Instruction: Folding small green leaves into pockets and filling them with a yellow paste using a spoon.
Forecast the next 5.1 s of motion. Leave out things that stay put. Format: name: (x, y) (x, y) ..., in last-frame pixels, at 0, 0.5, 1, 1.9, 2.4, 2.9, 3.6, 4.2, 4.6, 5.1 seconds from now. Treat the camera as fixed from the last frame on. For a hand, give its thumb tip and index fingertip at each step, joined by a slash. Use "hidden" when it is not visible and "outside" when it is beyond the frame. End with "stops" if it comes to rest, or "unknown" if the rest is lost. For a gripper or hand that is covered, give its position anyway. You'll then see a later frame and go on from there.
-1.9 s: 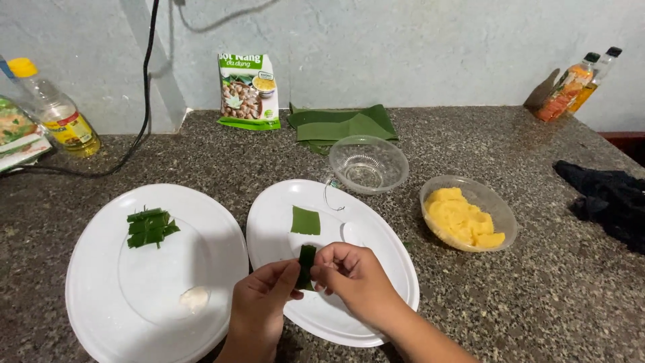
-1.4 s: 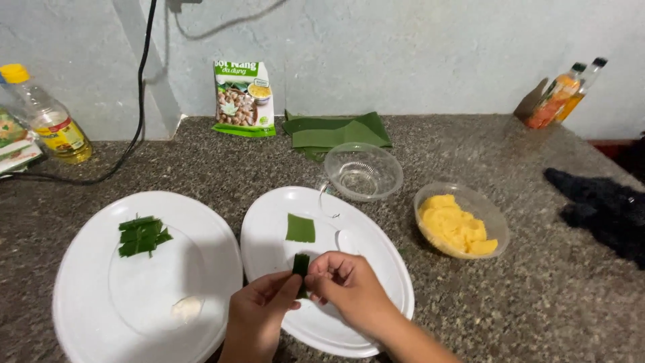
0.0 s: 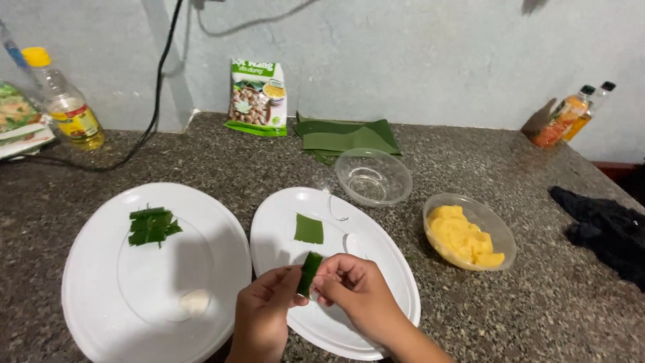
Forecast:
folded green leaf pocket: (308, 274) (308, 258) (254, 255) (150, 250) stops
small green leaf square: (309, 229) (309, 229) (309, 229) (315, 234) (314, 231) (328, 263) (301, 262) (316, 278) (310, 281) (297, 268)
white plastic spoon: (356, 248) (356, 248) (356, 248) (356, 248) (356, 248) (362, 262) (412, 182) (380, 165) (408, 153) (356, 249)
left hand: (295, 273)/(305, 270) (294, 273)/(296, 262) (94, 240)/(58, 217) (313, 241)/(308, 244) (316, 237)/(302, 206) (328, 270)/(327, 265) (297, 267)/(304, 246) (297, 268)/(315, 260) (290, 262)/(314, 259) (277, 264)/(298, 253)
right hand: (315, 278)/(318, 285) (327, 275)/(325, 277) (340, 262)/(338, 276) (382, 227)/(380, 239) (376, 231)/(375, 240) (355, 270)/(376, 267) (411, 173)/(393, 176) (374, 167)/(371, 169) (398, 156)/(396, 147) (334, 254)/(337, 246)

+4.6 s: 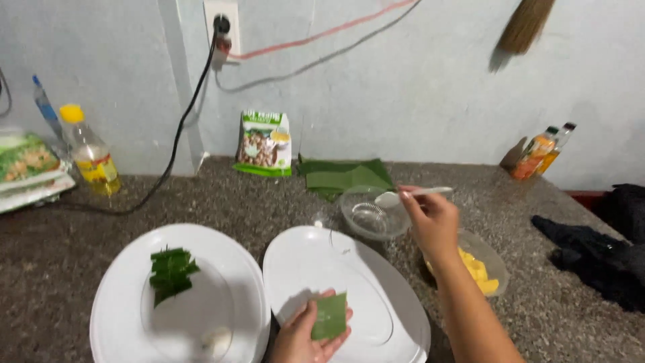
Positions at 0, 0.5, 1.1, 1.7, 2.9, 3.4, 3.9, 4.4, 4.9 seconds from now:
small green leaf square: (329, 316) (320, 303) (327, 305) (328, 300) (332, 306) (339, 316) (344, 314) (351, 323) (349, 320)
white plastic spoon: (411, 195) (375, 283) (374, 302) (385, 299) (412, 279) (391, 293) (404, 287) (389, 293) (400, 285)
left hand: (309, 298)/(330, 294) (301, 300)/(318, 289) (310, 305)/(331, 292) (309, 302)/(331, 283) (310, 302)/(335, 284) (318, 310)/(342, 290) (325, 313)/(344, 297) (331, 314)/(355, 296) (334, 317)/(353, 303)
right hand: (403, 197)/(400, 190) (357, 288)/(358, 281) (352, 303)/(355, 298) (362, 301)/(368, 299) (392, 274)/(397, 270) (368, 296)/(372, 290) (385, 284)/(388, 280) (365, 295)/(370, 288) (383, 285)/(386, 281)

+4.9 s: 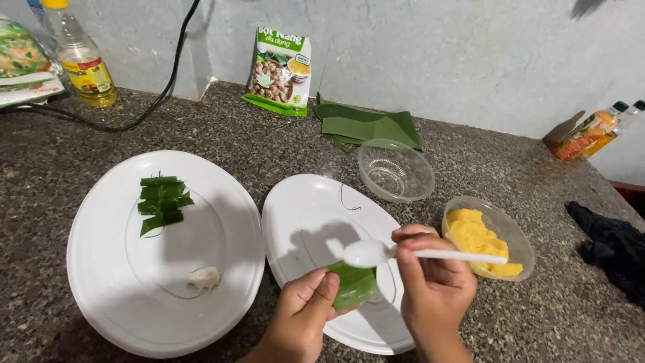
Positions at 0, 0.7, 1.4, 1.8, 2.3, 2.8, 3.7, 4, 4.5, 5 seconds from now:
small green leaf square: (352, 283) (349, 282) (342, 272) (335, 276) (336, 282) (341, 283) (343, 281) (330, 258) (359, 279) (328, 258)
white plastic spoon: (423, 254) (434, 251) (411, 246) (401, 249) (400, 244) (414, 231) (423, 230) (364, 280) (384, 278) (409, 235)
left hand: (335, 277)/(358, 264) (332, 278)/(354, 260) (324, 270)/(344, 249) (323, 263)/(340, 246) (324, 262)/(343, 254) (326, 265)/(341, 253) (328, 267)/(343, 256) (312, 256)/(326, 233) (328, 260)/(358, 251) (312, 255)/(329, 248)
right hand: (400, 250)/(405, 247) (411, 247)/(417, 245) (389, 248)/(394, 241) (378, 251)/(384, 249) (382, 245)/(386, 244) (397, 232)/(403, 227) (405, 231)/(410, 228) (352, 272)/(345, 283) (372, 276)/(366, 288) (401, 236)/(393, 233)

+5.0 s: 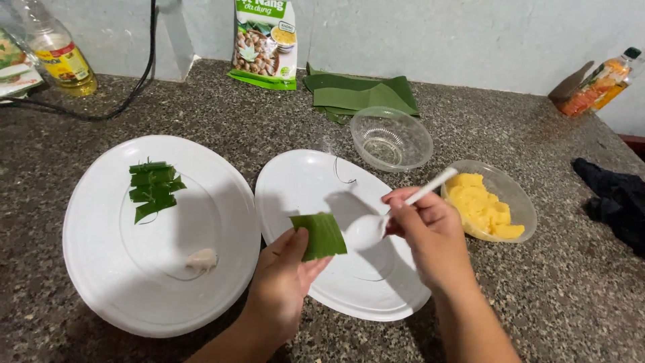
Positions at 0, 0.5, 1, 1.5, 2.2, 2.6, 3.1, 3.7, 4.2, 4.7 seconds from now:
small green leaf square: (319, 235) (309, 231) (308, 229) (305, 227) (311, 232) (318, 236) (328, 242) stops
white plastic spoon: (401, 206) (389, 220) (409, 217) (388, 223) (395, 219) (389, 219) (394, 215) (397, 221) (386, 212) (391, 219)
left hand: (303, 233)/(320, 224) (293, 232)/(317, 213) (292, 232)/(314, 214) (289, 230)/(308, 211) (297, 235)/(313, 218) (308, 236)/(325, 218) (312, 242)/(331, 224) (315, 241)/(333, 221) (312, 242)/(329, 222) (314, 241)/(333, 227)
right hand: (393, 207)/(385, 205) (366, 226)/(381, 220) (388, 218)/(406, 217) (369, 226)/(386, 221) (376, 223)/(399, 212) (369, 224)/(393, 213) (373, 218)/(392, 215) (375, 222)/(399, 219) (368, 219)/(386, 211) (376, 225)/(391, 219)

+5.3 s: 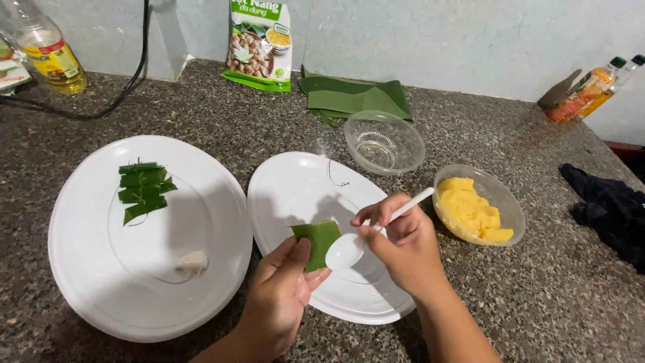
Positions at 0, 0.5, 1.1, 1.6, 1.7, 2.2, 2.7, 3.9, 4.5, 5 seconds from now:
small green leaf square: (317, 245) (326, 252) (320, 246) (315, 243) (322, 249) (318, 246) (325, 249) (327, 250) (328, 251) (332, 251)
white plastic spoon: (381, 225) (385, 215) (368, 226) (371, 226) (376, 220) (386, 231) (385, 225) (388, 248) (387, 241) (419, 216)
left hand: (303, 245)/(323, 233) (307, 247)/(330, 232) (287, 238)/(325, 221) (297, 241)/(322, 232) (298, 243)/(326, 233) (296, 239)/(326, 230) (301, 241)/(333, 235) (305, 242)/(334, 233) (306, 243)/(335, 237) (311, 246)/(339, 242)
right hand: (364, 231)/(381, 225) (368, 219)/(388, 214) (349, 229)/(368, 227) (351, 233)/(371, 230) (356, 224)/(376, 220) (361, 228)/(383, 234) (360, 227)/(383, 230) (356, 242)/(382, 253) (357, 237)/(381, 249) (394, 206)/(410, 213)

